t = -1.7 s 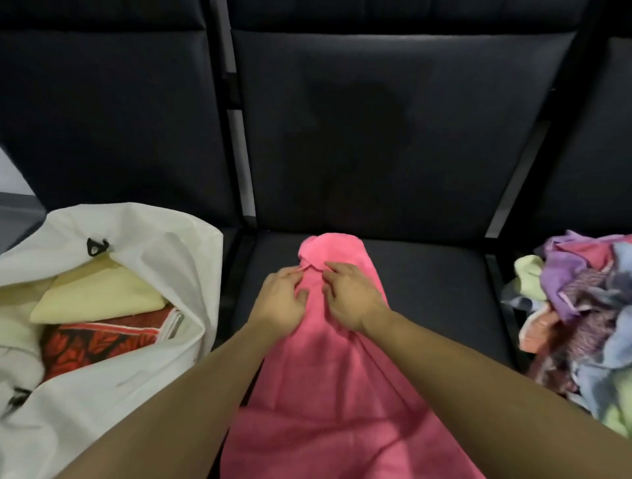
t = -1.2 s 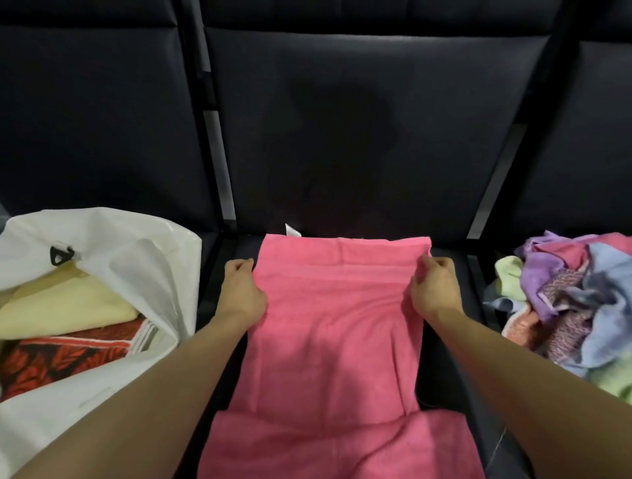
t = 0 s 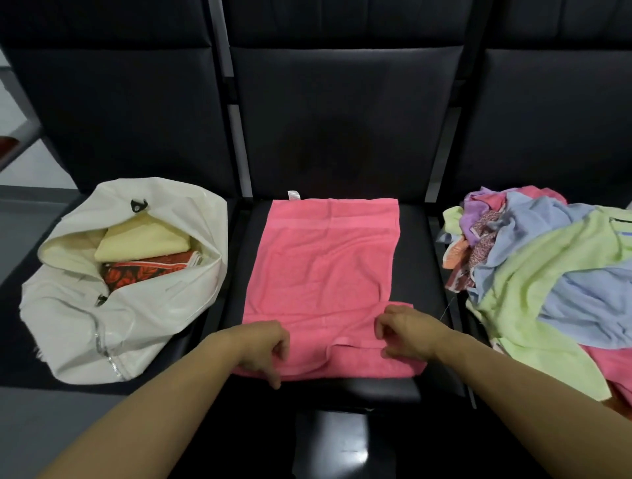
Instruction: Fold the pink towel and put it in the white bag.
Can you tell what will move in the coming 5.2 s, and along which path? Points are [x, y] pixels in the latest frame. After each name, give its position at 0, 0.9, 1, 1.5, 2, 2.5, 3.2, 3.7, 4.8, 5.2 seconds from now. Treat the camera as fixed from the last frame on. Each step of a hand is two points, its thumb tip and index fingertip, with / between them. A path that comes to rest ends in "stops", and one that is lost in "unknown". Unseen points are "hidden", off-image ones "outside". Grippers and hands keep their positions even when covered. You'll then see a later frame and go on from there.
pink towel: [328, 291] [330, 290] [331, 291] [346, 318] [354, 322] [342, 311] [344, 302] [342, 291] [356, 278] [357, 276]
left hand: [279, 386]/[285, 357] [281, 304]/[273, 313] [285, 309]/[281, 318] [310, 339]/[304, 354] [298, 294]/[284, 299] [285, 231]/[276, 244] [336, 300]/[327, 296] [330, 294]/[314, 263] [300, 330]/[293, 303] [309, 309]/[283, 307]
right hand: [382, 355]/[380, 336] [391, 272]/[396, 289] [390, 278]/[395, 293] [388, 317]/[403, 323] [418, 261]/[415, 272] [386, 227]/[393, 234] [369, 273]/[371, 270] [375, 306]/[383, 304] [386, 311]/[402, 286] [376, 318]/[376, 298]

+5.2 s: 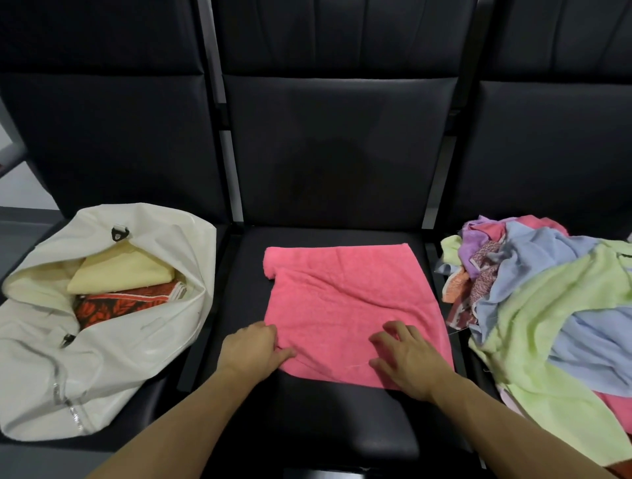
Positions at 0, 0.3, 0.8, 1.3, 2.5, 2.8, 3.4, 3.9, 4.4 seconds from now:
pink towel: [351, 311] [348, 310] [350, 311] [347, 315] [350, 324] [351, 321] [356, 362] [348, 352] [348, 352]
left hand: [298, 348]/[270, 346] [275, 364]/[274, 353] [261, 373]/[265, 363] [262, 367]/[275, 360] [285, 373]/[274, 369] [273, 346]/[256, 367] [282, 317]/[269, 333] [280, 298]/[266, 314] [332, 361]/[325, 362]
right hand: [372, 359]/[372, 335] [375, 358]/[372, 335] [380, 372]/[372, 334] [389, 383]/[378, 343] [423, 391]/[436, 384] [428, 361]/[438, 371] [419, 329]/[437, 343] [415, 302]/[432, 319] [368, 336]/[362, 327]

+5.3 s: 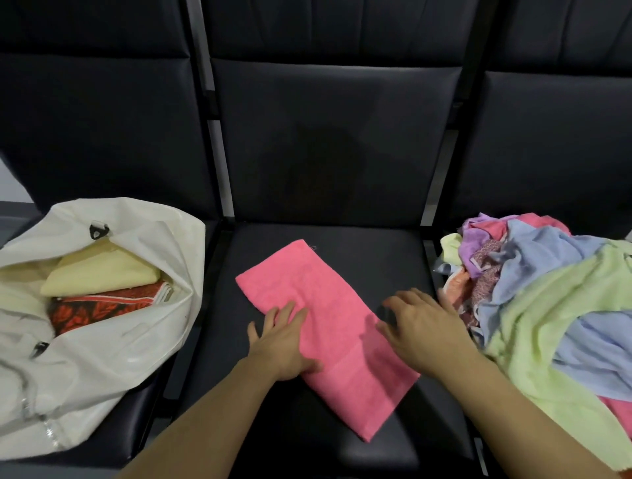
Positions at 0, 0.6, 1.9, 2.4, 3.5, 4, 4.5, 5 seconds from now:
pink towel: [331, 331] [332, 336] [341, 298] [338, 343] [333, 335] [325, 365] [259, 320] [112, 301]
left hand: [322, 364]/[304, 302] [314, 342]/[294, 285] [302, 270]/[286, 263] [320, 315]/[306, 288] [319, 358]/[314, 304] [300, 337]/[279, 344] [207, 291]/[204, 295] [42, 280]/[50, 290]
right hand: [375, 319]/[385, 309] [359, 374]/[360, 346] [371, 278]/[388, 268] [365, 319]/[369, 295] [342, 362]/[340, 331] [349, 337]/[363, 350] [283, 278]/[294, 279] [125, 266]/[128, 265]

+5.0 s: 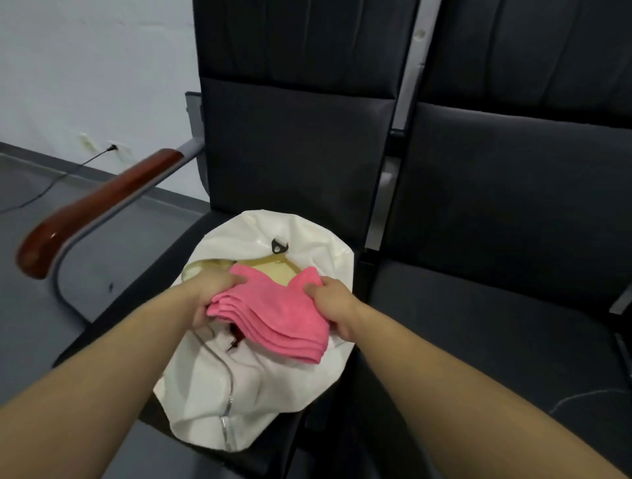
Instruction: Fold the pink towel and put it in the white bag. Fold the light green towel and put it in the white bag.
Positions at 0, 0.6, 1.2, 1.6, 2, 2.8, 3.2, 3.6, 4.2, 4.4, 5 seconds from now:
pink towel: [275, 311] [274, 266] [284, 268] [283, 275] [264, 271] stops
left hand: [243, 281]/[244, 291] [245, 235]/[264, 236] [268, 240]/[269, 243] [305, 264]/[294, 250] [529, 337]/[486, 308] outside outside outside outside/[598, 293] [620, 330]/[510, 303] [515, 317]/[378, 315]
right hand: [309, 286]/[304, 283] [312, 239]/[301, 232] [319, 218]/[303, 242] [313, 262]/[307, 260] [599, 373]/[591, 353] outside outside outside outside outside outside

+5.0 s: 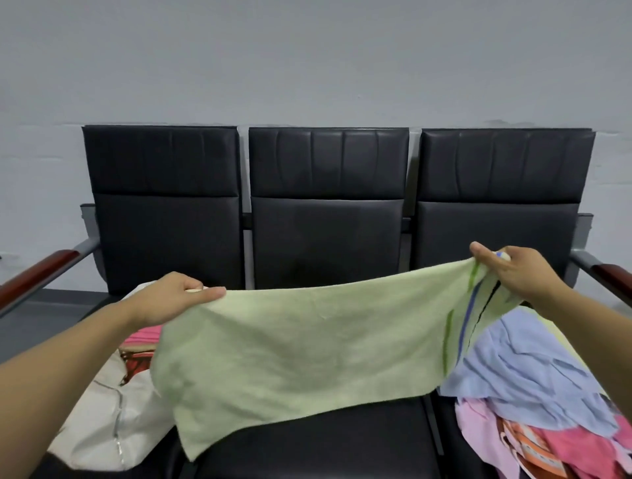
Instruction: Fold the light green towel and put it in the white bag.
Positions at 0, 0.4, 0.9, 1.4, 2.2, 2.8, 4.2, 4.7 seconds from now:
light green striped towel: [321, 351] [328, 346] [335, 390] [332, 376] [346, 364] [353, 376] [365, 372] [372, 360]
left hand: [228, 291]/[187, 310] [220, 310]/[174, 321] [205, 325]/[161, 341] [243, 307]/[233, 324] [252, 313]/[260, 313] [319, 329]/[322, 330] [472, 411]/[459, 408] [462, 374]/[452, 391]
right hand: [470, 244]/[490, 273] [473, 256]/[502, 281] [465, 306]/[486, 325] [439, 307]/[449, 315] [433, 310]/[444, 315] [433, 311]/[441, 313] [456, 327]/[456, 334] [452, 315]/[465, 299]

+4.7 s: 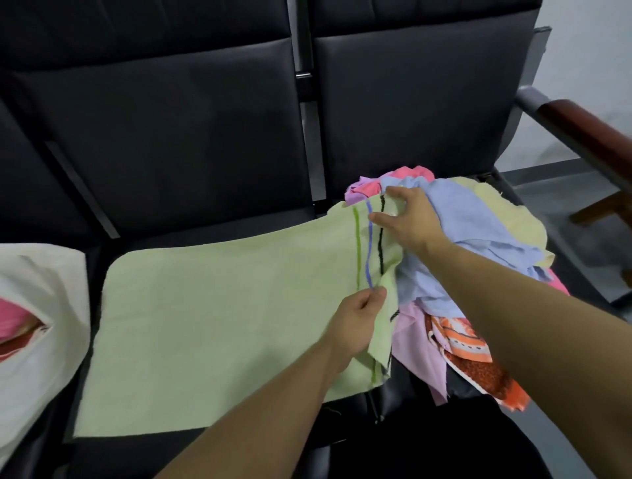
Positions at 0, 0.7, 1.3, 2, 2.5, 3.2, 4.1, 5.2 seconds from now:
light green striped towel: [247, 321] [242, 323] [205, 335] [195, 332] [211, 332] [211, 334] [183, 295] [227, 343]
left hand: [383, 290]/[372, 315] [339, 295]/[332, 309] [153, 301]/[164, 333] [99, 343]/[98, 364] [131, 308]/[124, 324] [123, 315]/[118, 311] [51, 278]/[50, 266] [188, 349]/[186, 353]
right hand: [371, 213]/[389, 187] [370, 176]/[372, 195] [189, 191]/[202, 214] [121, 234]/[142, 241] [256, 277]/[279, 263] [277, 319]/[290, 306] [268, 252]/[277, 238] [276, 317]/[272, 303]

